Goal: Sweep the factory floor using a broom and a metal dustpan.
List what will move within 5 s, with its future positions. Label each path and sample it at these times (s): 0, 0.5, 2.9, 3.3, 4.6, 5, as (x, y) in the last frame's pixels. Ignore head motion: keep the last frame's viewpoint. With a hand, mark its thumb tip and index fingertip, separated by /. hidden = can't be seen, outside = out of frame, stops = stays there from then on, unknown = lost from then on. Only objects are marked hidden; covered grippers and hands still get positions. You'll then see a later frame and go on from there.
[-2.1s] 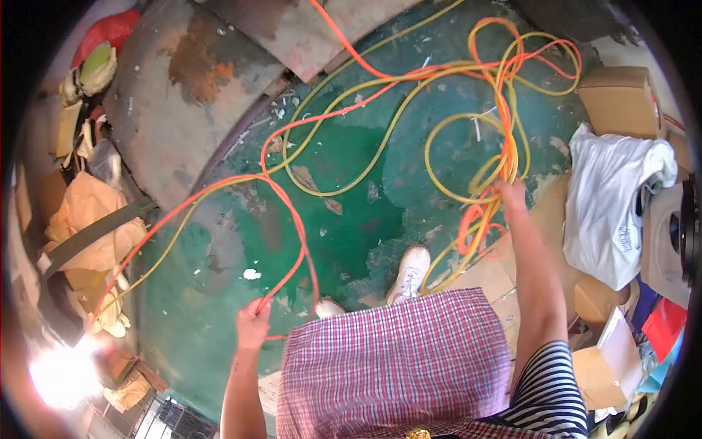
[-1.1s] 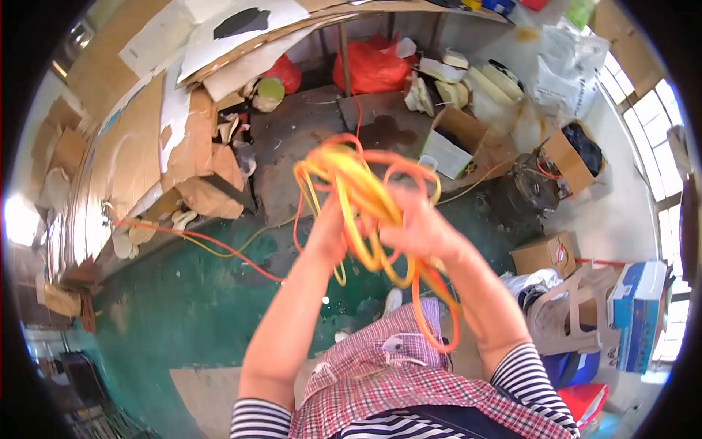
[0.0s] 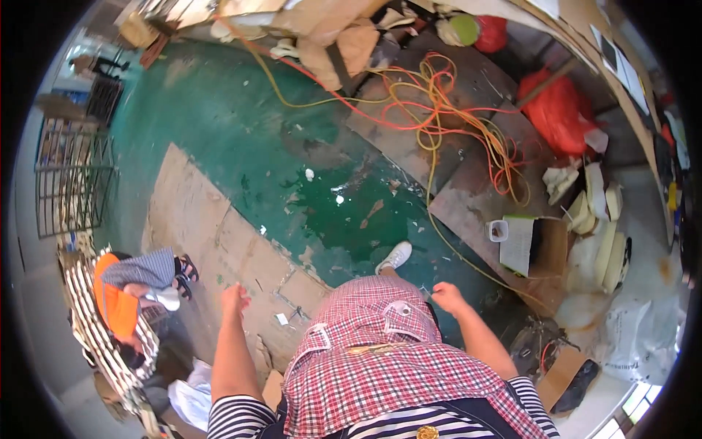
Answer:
left hand: (238, 282)/(242, 285) (250, 373)/(250, 371) (92, 234)/(94, 234) (102, 252)/(103, 251) (101, 295)/(106, 296) (97, 321)/(99, 323)
right hand: (435, 294)/(436, 289) (406, 276)/(404, 272) (110, 184)/(110, 183) (89, 206)/(90, 206) (89, 295)/(90, 295) (97, 302)/(97, 301)

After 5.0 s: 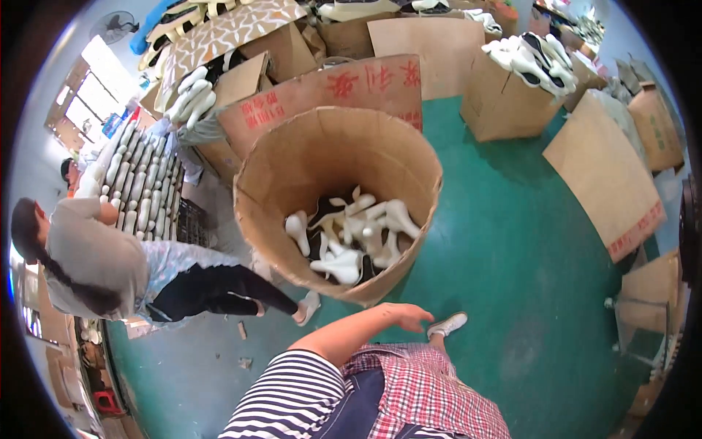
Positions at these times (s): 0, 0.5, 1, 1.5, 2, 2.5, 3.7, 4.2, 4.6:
left hand: (418, 332)/(429, 320) (458, 210)/(452, 204) (515, 109)/(512, 107) (507, 84)/(503, 86) (501, 86)/(496, 88) (456, 107)/(453, 110) (410, 23)/(409, 25) (463, 22)/(463, 24) (492, 30)/(493, 32)
right hand: (476, 390)/(473, 390) (560, 244)/(558, 243) (572, 233)/(570, 234) (593, 149)/(591, 149) (551, 130)/(549, 131) (516, 33)/(519, 34) (456, 50)/(458, 51) (465, 42)/(465, 44) (482, 37)/(481, 42)

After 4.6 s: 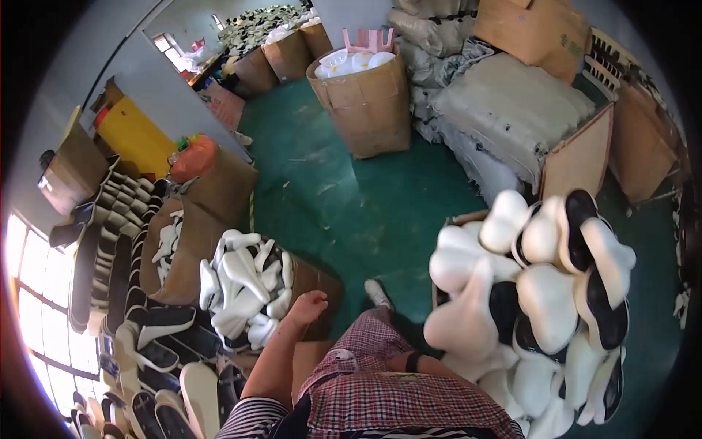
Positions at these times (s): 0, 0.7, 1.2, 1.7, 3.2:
left hand: (325, 304)/(324, 298) (300, 191)/(301, 191) (265, 188)/(265, 190) (247, 109)/(248, 110) (326, 36)/(326, 37)
right hand: (382, 373)/(382, 369) (413, 213)/(417, 216) (310, 118)/(310, 120) (314, 106)/(316, 109) (374, 38)/(373, 39)

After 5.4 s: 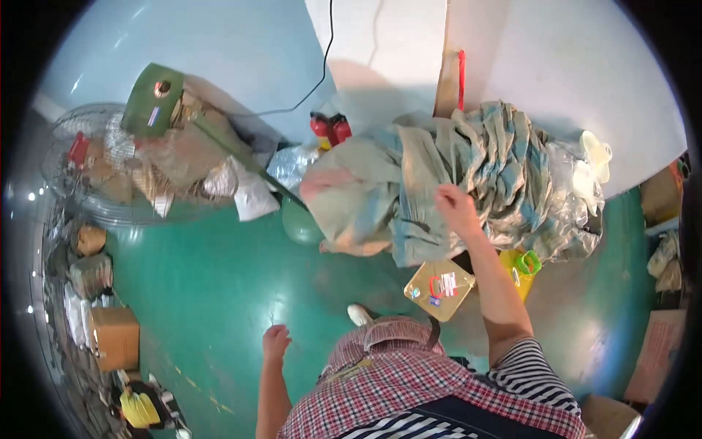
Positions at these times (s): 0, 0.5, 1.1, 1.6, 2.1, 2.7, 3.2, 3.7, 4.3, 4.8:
grey woven sack with blue stripes: (439, 181) (446, 194) (441, 206) (433, 209) (450, 225) (462, 227) (455, 209) (455, 209) (452, 230) (462, 209)
red broom: (461, 93) (461, 93) (461, 93) (451, 120) (472, 134) (489, 134) (491, 112) (497, 103) (503, 128) (513, 101)
long-handled metal dustpan: hidden hidden (441, 112) (441, 112) (441, 112) (453, 121) (441, 115) (444, 115) (455, 114) (464, 87)
black plastic seat base: hidden hidden hidden hidden (461, 120) (461, 120) (461, 120) (461, 120) (471, 126) (479, 90)
left hand: (287, 336)/(286, 333) (422, 160)/(424, 141) (443, 195)/(447, 188) (438, 200)/(441, 194) (458, 157)/(458, 143) (467, 134)/(465, 130) (442, 122)/(443, 127) (442, 123)/(444, 126) (453, 117)/(450, 121) (457, 74)/(454, 82)
right hand: (434, 209)/(432, 198) (470, 178)/(474, 171) (481, 107)/(487, 102) (452, 114)/(458, 114) (471, 142)/(472, 143) (482, 144)/(481, 141) (501, 129)/(500, 127) (512, 119)/(512, 118) (507, 139)/(507, 140) (542, 128)/(539, 127)

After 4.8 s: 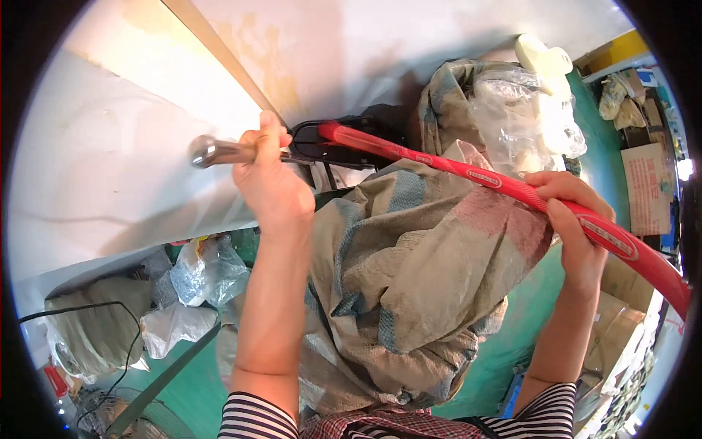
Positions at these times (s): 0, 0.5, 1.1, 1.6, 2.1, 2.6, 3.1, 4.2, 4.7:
grey woven sack with blue stripes: (406, 274) (389, 296) (446, 265) (446, 265) (446, 265) (446, 265) (446, 265) hidden hidden
long-handled metal dustpan: (302, 159) (197, 362) hidden hidden (681, 210) (665, 147) (644, 82) hidden hidden

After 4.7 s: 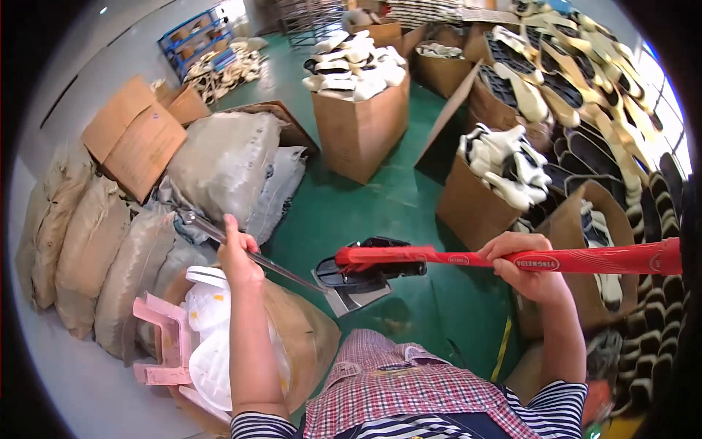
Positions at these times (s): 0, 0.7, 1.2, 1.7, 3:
red broom: (477, 259) (409, 2) outside outside hidden
long-handled metal dustpan: (302, 281) (338, 57) (382, 23) (378, 10) (380, 24)
black plastic seat base: (370, 264) (369, 17) (405, 6) outside (389, 21)
left hand: (225, 216)/(235, 247) (251, 14)/(258, 28) outside outside (352, 11)/(360, 15)
right hand: (499, 264)/(493, 260) outside outside outside unknown

